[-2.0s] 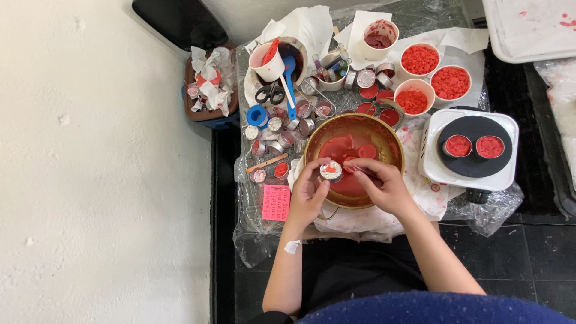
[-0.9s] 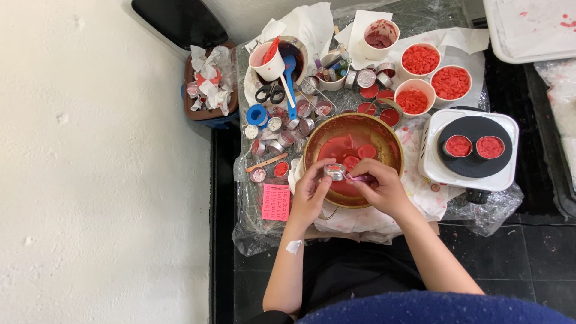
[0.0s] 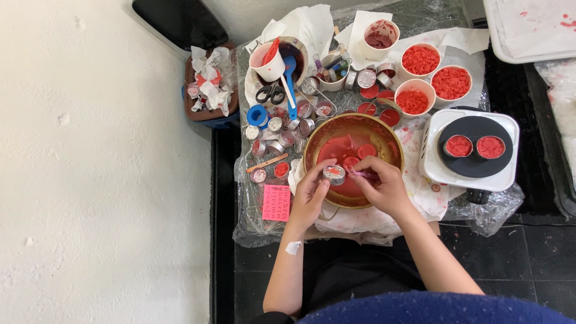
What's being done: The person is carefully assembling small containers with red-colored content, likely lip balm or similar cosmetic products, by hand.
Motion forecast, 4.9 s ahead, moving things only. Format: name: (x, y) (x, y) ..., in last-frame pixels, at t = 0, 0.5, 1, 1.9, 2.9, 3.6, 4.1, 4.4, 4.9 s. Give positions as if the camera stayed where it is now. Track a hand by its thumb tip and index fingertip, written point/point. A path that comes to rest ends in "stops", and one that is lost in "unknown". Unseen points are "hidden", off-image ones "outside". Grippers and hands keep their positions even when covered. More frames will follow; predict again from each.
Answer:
right hand: (353, 176)/(356, 172) (353, 180)/(354, 173) (349, 186)/(348, 178) (353, 179)/(350, 173) (354, 182)/(352, 176) (353, 181)/(351, 175) (349, 179)/(349, 167) (358, 169)/(354, 159) (351, 186)/(351, 179)

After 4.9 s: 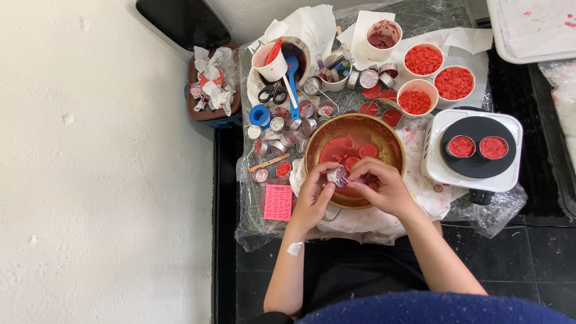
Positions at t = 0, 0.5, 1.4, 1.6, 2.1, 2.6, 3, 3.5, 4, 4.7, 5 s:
small aluminium tealight tin: (337, 176) (339, 177) (335, 178) (337, 176) (340, 178) (341, 178) (339, 179) (340, 178) (341, 179) (327, 176) (322, 170)
left hand: (334, 184)/(337, 165) (335, 185)/(340, 168) (333, 185)/(334, 169) (334, 184)/(334, 166) (337, 188)/(339, 168) (337, 187)/(339, 167) (335, 185)/(340, 168) (336, 183)/(341, 167) (337, 183)/(344, 168) (326, 189)/(332, 164) (313, 170)/(328, 161)
right hand: (351, 186)/(352, 178) (353, 181)/(356, 175) (353, 179)/(357, 173) (355, 181)/(358, 176) (353, 184)/(355, 178) (356, 182)/(359, 176) (356, 180)/(357, 173) (355, 181)/(356, 176) (354, 185)/(355, 180) (352, 175)/(356, 173) (348, 173)/(357, 175)

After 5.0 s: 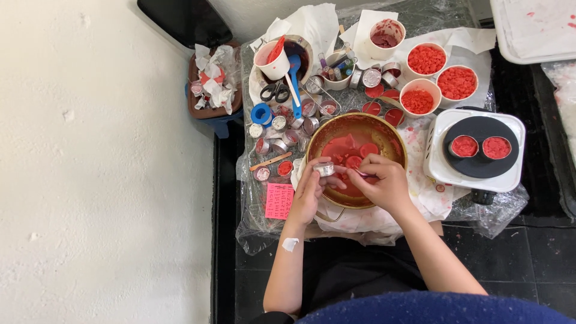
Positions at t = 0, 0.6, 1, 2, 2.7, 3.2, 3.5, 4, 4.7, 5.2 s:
small aluminium tealight tin: (324, 169) (331, 169) (340, 179) (269, 181) (288, 185) (299, 182) (334, 178) (339, 179) (342, 183) (331, 187)
purple tweezers: (364, 176) (364, 177) (367, 175) (368, 169) (351, 171) (369, 166) hidden hidden hidden hidden
crumpled white tissue: (299, 171) (299, 171) (299, 171) (299, 171) (309, 150) (347, 147) (339, 154) (352, 172) (354, 174) (358, 186)
left hand: (315, 170)/(330, 160) (333, 180)/(328, 158) (345, 192)/(337, 166) (271, 182)/(275, 170) (310, 176)/(302, 171) (308, 183)/(308, 170) (342, 188)/(329, 165) (336, 179)/(345, 176) (341, 184)/(345, 172) (342, 185)/(355, 183)
right hand: (350, 173)/(359, 175) (349, 175)/(357, 174) (350, 173)/(352, 171) (354, 164)/(346, 156) (331, 170)/(325, 153) (348, 165)/(359, 164) (359, 182)/(350, 161) (351, 191)/(341, 166) (354, 196)/(346, 173) (362, 184)/(354, 174)

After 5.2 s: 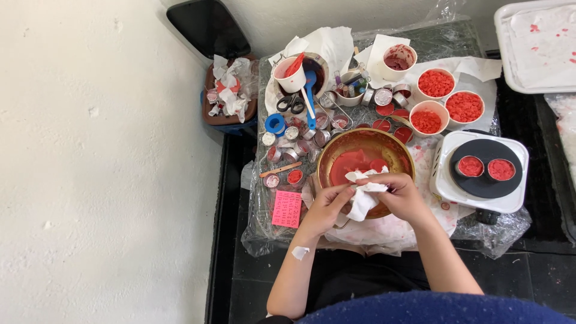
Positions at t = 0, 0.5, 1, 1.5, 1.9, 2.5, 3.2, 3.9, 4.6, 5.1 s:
small aluminium tealight tin: (339, 192) (328, 196) (317, 199) (274, 188) (277, 182) stops
crumpled white tissue: (364, 194) (358, 197) (339, 190) (315, 155) (302, 150) (306, 152) (307, 153) (308, 153) (293, 172) (308, 177)
flat wooden stick: (281, 169) (281, 169) (281, 169) (281, 169) (279, 165) (275, 158) (274, 158) (278, 160) stops
left hand: (350, 191)/(362, 191) (346, 191)/(357, 194) (317, 200)/(325, 190) (288, 191)/(271, 179) (292, 184)/(280, 173) (264, 164)/(261, 158) (261, 164)/(259, 154) (264, 164)/(262, 160) (292, 181)/(281, 161) (304, 184)/(294, 176)
right hand: (369, 192)/(361, 182) (359, 209)/(357, 187) (348, 196)/(338, 186) (311, 170)/(305, 151) (300, 164)/(290, 146) (298, 169)/(289, 152) (298, 170)/(289, 153) (299, 171)/(290, 154) (285, 173)/(280, 161) (384, 117)/(387, 101)

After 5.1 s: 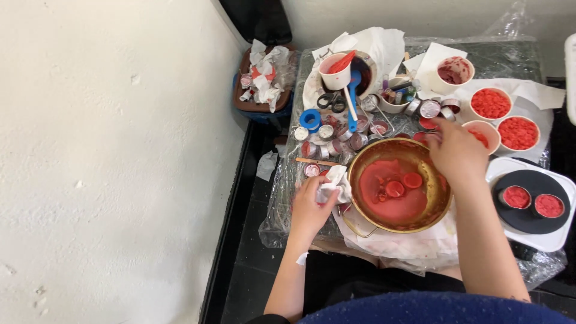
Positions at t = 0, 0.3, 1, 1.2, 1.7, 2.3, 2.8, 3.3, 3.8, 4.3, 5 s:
purple tweezers: hidden (434, 138) (435, 145) (420, 163) (384, 205) (389, 214) (394, 219) (403, 205) (333, 173) (334, 177) (335, 183)
small aluminium tealight tin: (429, 109) (429, 109) (429, 109) (429, 109) (429, 109) (429, 109) (424, 112) (349, 167) (327, 211) (322, 211) (387, 210)
left hand: (336, 192)/(326, 182) (338, 192)/(331, 183) (347, 192)/(344, 173) (350, 193)/(349, 181) (376, 203)/(374, 198) (394, 144)/(401, 139) (411, 125)/(415, 117) (340, 173)/(348, 165) (336, 210)/(326, 209) (324, 211)/(324, 205) (395, 206)/(394, 197)
right hand: (430, 138)/(436, 121) (435, 138)/(429, 133) (430, 148)/(431, 140) (400, 183)/(393, 169) (378, 212)/(379, 189) (388, 222)/(387, 208) (391, 227)/(387, 211) (393, 205)/(392, 193) (328, 180)/(329, 158) (335, 182)/(334, 165) (398, 212)/(396, 196)

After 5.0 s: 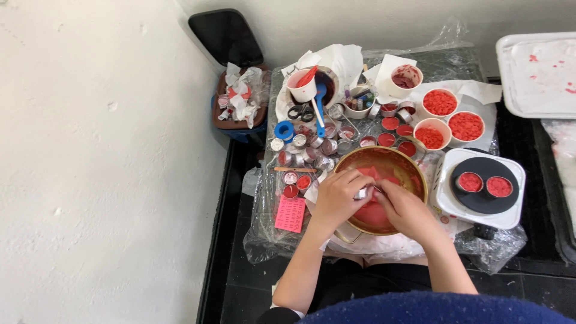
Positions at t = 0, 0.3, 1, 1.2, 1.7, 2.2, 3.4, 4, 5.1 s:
small aluminium tealight tin: (361, 193) (369, 188) (361, 179) (364, 179) (367, 183) (367, 183) (366, 178) (371, 185) (368, 189)
thin metal pick: (379, 190) (385, 175) (378, 186) (379, 187) (382, 190) (383, 192) (384, 185) (385, 189) (383, 197)
right hand: (376, 197)/(373, 183) (394, 189)/(384, 181) (382, 193)/(377, 182) (383, 192)/(379, 184) (380, 192)/(379, 185) (381, 194)/(378, 188) (383, 186)/(380, 181) (382, 192)/(380, 184) (382, 200)/(378, 195)

